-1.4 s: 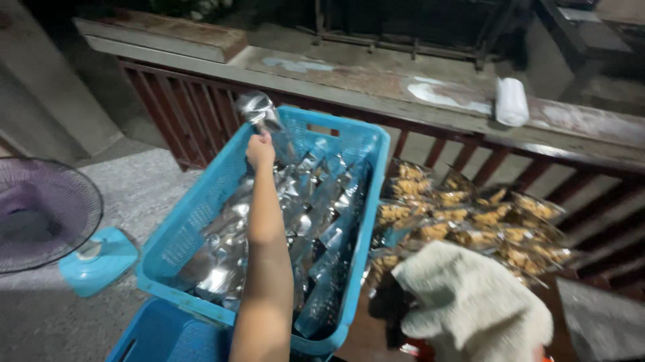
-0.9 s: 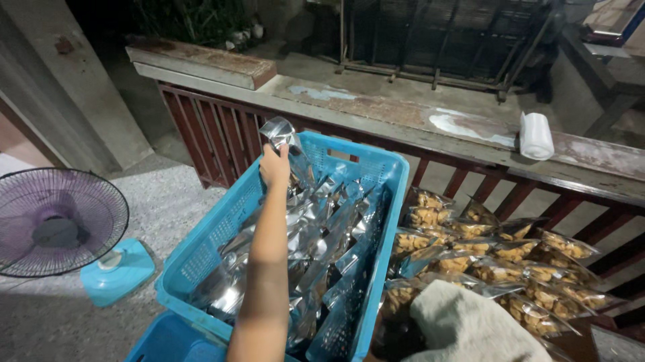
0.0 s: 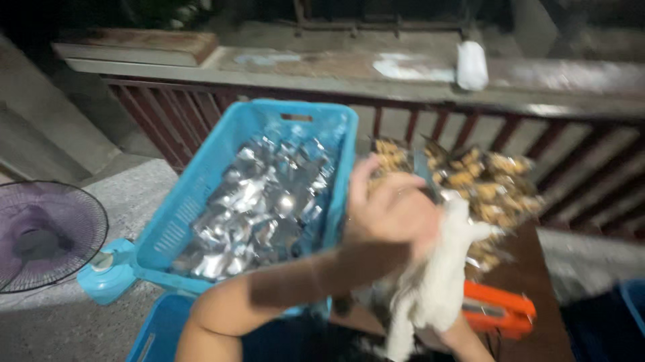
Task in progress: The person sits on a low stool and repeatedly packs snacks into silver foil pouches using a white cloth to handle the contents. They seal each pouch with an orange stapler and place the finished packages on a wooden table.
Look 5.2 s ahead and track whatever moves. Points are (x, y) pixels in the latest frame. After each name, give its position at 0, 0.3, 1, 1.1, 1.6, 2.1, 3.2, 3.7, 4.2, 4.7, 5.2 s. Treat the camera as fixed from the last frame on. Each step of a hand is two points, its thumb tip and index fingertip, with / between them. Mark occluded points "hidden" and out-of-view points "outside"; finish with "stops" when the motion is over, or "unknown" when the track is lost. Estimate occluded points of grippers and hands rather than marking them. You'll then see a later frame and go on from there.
clear-front foil snack pouch: (388, 287) outside outside outside outside outside outside outside outside (496, 337) (493, 332)
white cloth: (435, 271) outside outside outside outside outside outside outside (545, 330) (514, 361) (523, 320)
left hand: (427, 226)/(427, 225) (512, 304)/(524, 281) (536, 340)/(537, 346) (535, 346)/(535, 344) (546, 357)/outside (552, 347)/(563, 354) (524, 338)/(536, 326) (525, 328)/(538, 335) (515, 303)/(514, 307) (506, 286)/(494, 263) outside/(511, 299)
right hand: (423, 259)/(410, 247) (496, 341)/(475, 314) outside outside outside outside/(593, 358) outside/(549, 330) outside/(583, 346) (549, 347)/(558, 329) (504, 361)/(508, 332) (512, 318)/(524, 274)

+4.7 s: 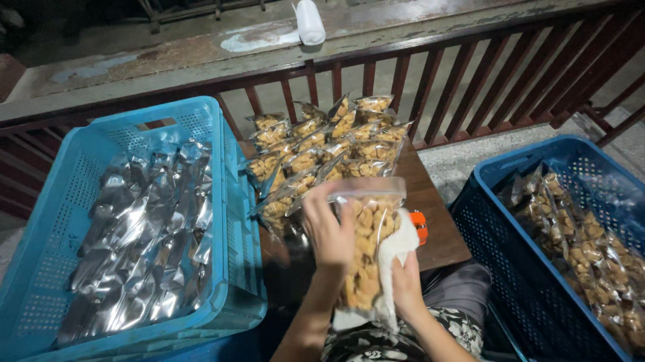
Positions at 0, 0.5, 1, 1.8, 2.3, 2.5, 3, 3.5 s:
clear-front foil snack pouch: (367, 246) (347, 246) (336, 214) (317, 209) (342, 217) (336, 214) (348, 220) (368, 233)
white cloth: (395, 256) (364, 226) (367, 234) (377, 267) (388, 277) (390, 264) (394, 262) (394, 268)
left hand: (350, 203)/(336, 188) (360, 263)/(362, 211) (338, 218)/(330, 200) (282, 215)/(312, 197) (315, 209)/(336, 196) (307, 216)/(343, 201) (334, 252)/(349, 207) (358, 267)/(366, 220)
right hand: (386, 261)/(387, 236) (356, 228)/(357, 187) (354, 245)/(357, 227) (362, 282)/(369, 241) (376, 296)/(378, 263) (378, 278)/(375, 239) (356, 249)/(381, 197) (370, 257)/(390, 207)

